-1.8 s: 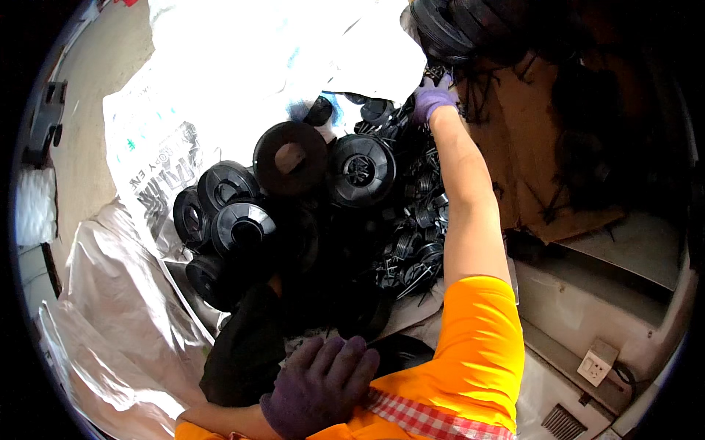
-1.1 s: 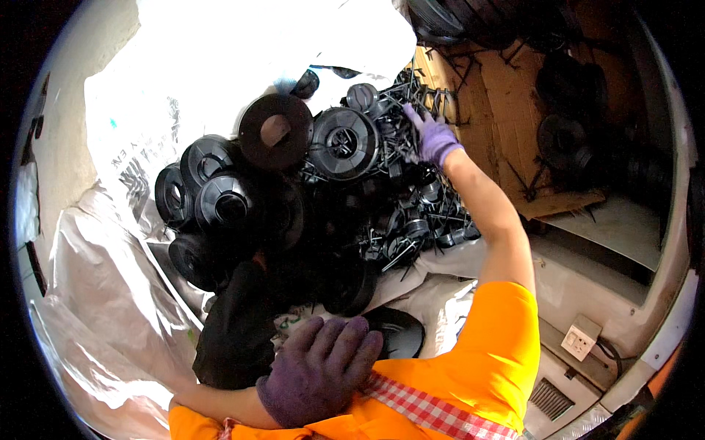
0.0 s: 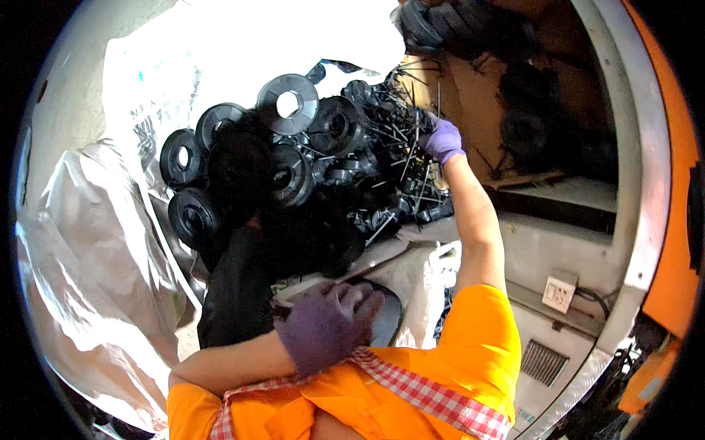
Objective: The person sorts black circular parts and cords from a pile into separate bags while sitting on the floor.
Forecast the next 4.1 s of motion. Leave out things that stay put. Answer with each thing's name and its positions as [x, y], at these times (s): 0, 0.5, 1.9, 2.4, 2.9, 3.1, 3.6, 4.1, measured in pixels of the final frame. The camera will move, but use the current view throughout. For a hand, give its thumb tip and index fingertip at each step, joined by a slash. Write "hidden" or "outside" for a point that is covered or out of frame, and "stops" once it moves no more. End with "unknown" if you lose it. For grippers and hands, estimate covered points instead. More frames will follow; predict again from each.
bunch of black plastic sprues: [410, 130] [522, 160] hidden hidden hidden hidden hidden hidden
bunch of black plastic sprues: hidden hidden [379, 152] [379, 152] [360, 156] [358, 159] [376, 171] [497, 253]
black plastic spool disc: [335, 125] [335, 125] [335, 125] [335, 125] [335, 125] [345, 124] [318, 125] [318, 125]
small black plastic cap: hidden hidden hidden hidden hidden hidden [348, 138] [427, 245]
left hand: [368, 332]/[375, 299] [367, 285]/[365, 264] [360, 342]/[371, 320] [356, 318]/[366, 292] [354, 306]/[362, 281] [359, 313]/[368, 289] [353, 332]/[361, 300] [415, 300]/[418, 243]
right hand: [418, 137]/[420, 115] [515, 181]/[522, 166] [407, 189]/[418, 171] [377, 153]/[393, 123] [360, 166]/[365, 138] [356, 157]/[366, 135] [372, 160]/[380, 151] [478, 231]/[476, 215]

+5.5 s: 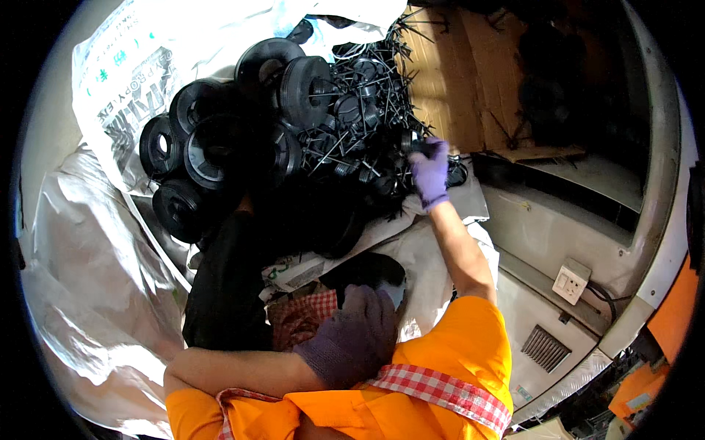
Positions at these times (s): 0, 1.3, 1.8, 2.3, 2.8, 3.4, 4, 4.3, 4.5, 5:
bunch of black plastic sprues: [380, 99] [376, 98] [371, 98] [387, 94] [513, 173] [451, 337] hidden hidden hidden hidden
bunch of black plastic sprues: hidden hidden hidden hidden hidden hidden [337, 145] [339, 151] [342, 156] [351, 138]
left hand: [375, 332]/[375, 309] [377, 305]/[380, 265] [375, 293]/[375, 257] [375, 320]/[367, 299] [326, 309]/[339, 279] [294, 302]/[297, 288] [351, 324]/[352, 313] [353, 333]/[352, 323] [357, 333]/[355, 322] [363, 323]/[358, 314]
right hand: [406, 154]/[419, 140] [383, 116]/[398, 83] [387, 107]/[384, 96] [389, 104]/[388, 91] [486, 184]/[489, 156] [469, 339]/[469, 327] [333, 162]/[370, 109] [342, 161]/[361, 122] [339, 171]/[356, 133] [342, 157]/[368, 122]

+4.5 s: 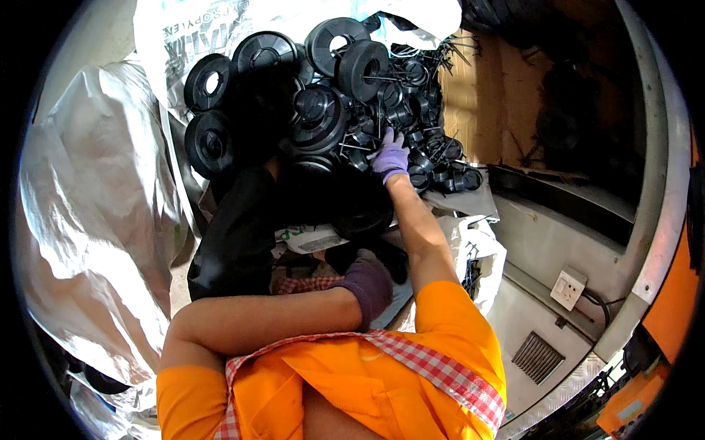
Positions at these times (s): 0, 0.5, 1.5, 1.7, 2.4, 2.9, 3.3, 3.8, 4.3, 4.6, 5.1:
bunch of black plastic sprues: [374, 143] [385, 130] [381, 128] [379, 139] [526, 194] [456, 330] hidden hidden hidden hidden hidden
bunch of black plastic sprues: hidden hidden hidden hidden hidden hidden [432, 174] [422, 164] [419, 166] [405, 154] [482, 132]
left hand: [366, 302]/[365, 292] [372, 295]/[368, 287] [368, 301]/[365, 290] [379, 286]/[377, 278] [359, 267]/[372, 252] [353, 273]/[359, 259] [378, 292]/[375, 276] [384, 298]/[388, 269] [387, 311]/[382, 292] [384, 303]/[376, 285] [364, 268]/[373, 248]
right hand: [368, 156]/[391, 126] [375, 143]/[401, 120] [379, 142]/[384, 126] [378, 149]/[384, 133] [512, 212]/[525, 208] [473, 330]/[484, 313] [431, 184]/[443, 155] [420, 166]/[425, 149] [412, 165]/[422, 151] [395, 154]/[401, 130] [446, 146]/[463, 117]

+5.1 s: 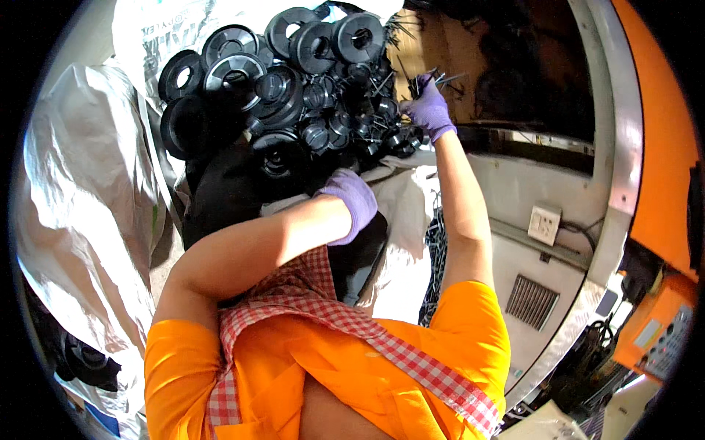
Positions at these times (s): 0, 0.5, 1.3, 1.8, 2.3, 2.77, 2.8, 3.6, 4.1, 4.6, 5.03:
bunch of black plastic sprues: [427, 86] [451, 270] hidden hidden hidden hidden hidden hidden hidden hidden hidden
black plastic ring disc: hidden hidden [475, 86] [460, 67] stops
black plastic spool disc: hidden hidden [505, 78] [512, 69] [427, 43] [393, 91] [393, 91] [393, 91] hidden hidden hidden
black plastic spool disc: hidden hidden hidden hidden hidden [504, 120] [498, 122] [378, 83] stops
black plastic spool disc: hidden hidden hidden hidden hidden hidden hidden [521, 92] [413, 60] stops
left hand: [334, 219]/[340, 201] [319, 218]/[325, 204] [335, 244]/[327, 234] [326, 182]/[326, 169] [337, 168]/[336, 155] [341, 177]/[347, 160] [339, 176]/[345, 159] [348, 173]/[355, 158] stops
right hand: [396, 102]/[409, 76] [443, 286]/[460, 258] [453, 103]/[467, 94] [501, 71]/[526, 76] [425, 62]/[428, 54] [489, 102]/[497, 103] [488, 101]/[496, 102] [518, 87]/[524, 100] [492, 47]/[491, 47] [496, 86]/[502, 94] [511, 89]/[515, 95]

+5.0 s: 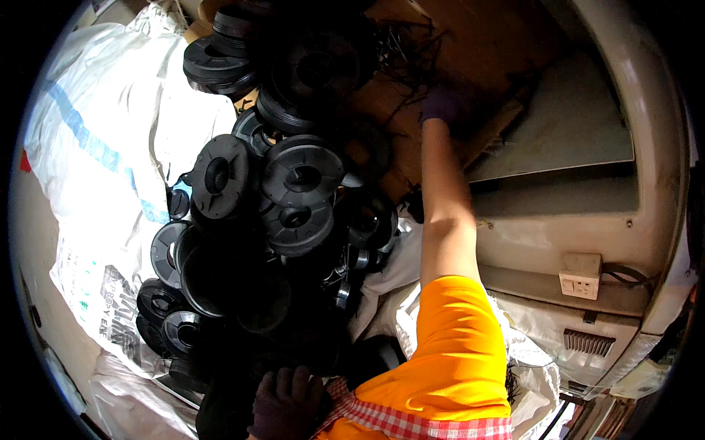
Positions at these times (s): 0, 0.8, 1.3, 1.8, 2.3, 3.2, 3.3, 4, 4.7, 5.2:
stack of black spool discs: [319, 68] [319, 68] [319, 68] [319, 68] [319, 68] [319, 68] [319, 68] [260, 153] [264, 171] [264, 171]
bunch of black plastic sprues: [438, 93] [440, 99] [396, 112] [423, 127] [420, 105] [397, 49] [399, 43] hidden hidden hidden
black plastic spool disc: hidden hidden hidden hidden hidden hidden hidden hidden [428, 45] [259, 112]
left hand: [318, 402]/[316, 382] [313, 397]/[313, 378] [312, 399]/[314, 380] [320, 401]/[320, 383] [316, 395]/[316, 382] [310, 389]/[305, 372] [306, 386]/[301, 369] [319, 386]/[313, 373] [312, 384]/[302, 366] [307, 377]/[302, 361]
right hand: [450, 78]/[460, 77] [448, 95]/[457, 98] [365, 108]/[377, 78] [424, 119]/[447, 122] [402, 116]/[423, 103] [399, 53]/[418, 45] [399, 50]/[418, 42] [274, 176]/[269, 168] [395, 50]/[427, 36] [356, 55]/[368, 41]

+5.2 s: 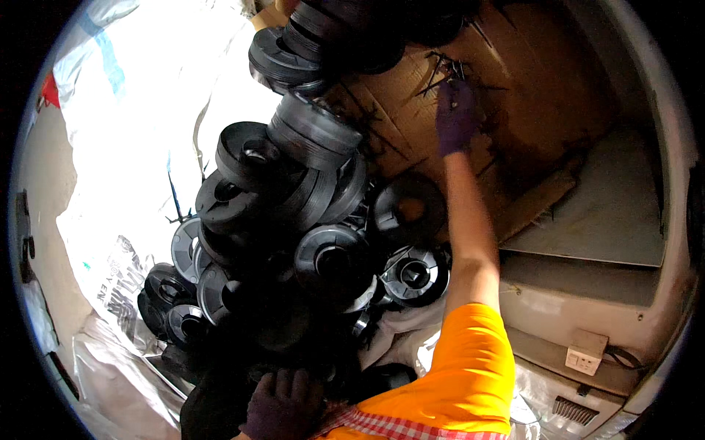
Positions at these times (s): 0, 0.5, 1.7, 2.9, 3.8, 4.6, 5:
bunch of black plastic sprues: [449, 75] [472, 81] [375, 177] [309, 280] hidden hidden hidden
black plastic spool disc: hidden hidden hidden [225, 375] [220, 402] outside outside
left hand: [313, 401]/[313, 385] [308, 399]/[305, 382] [331, 414]/[330, 397] [225, 379]/[210, 360] [212, 407]/[212, 397] outside/[247, 431] outside
right hand: [429, 93]/[443, 81] [468, 78]/[480, 73] [377, 184]/[377, 171] [292, 338]/[302, 302] [298, 345]/[297, 336] outside/[290, 439] outside

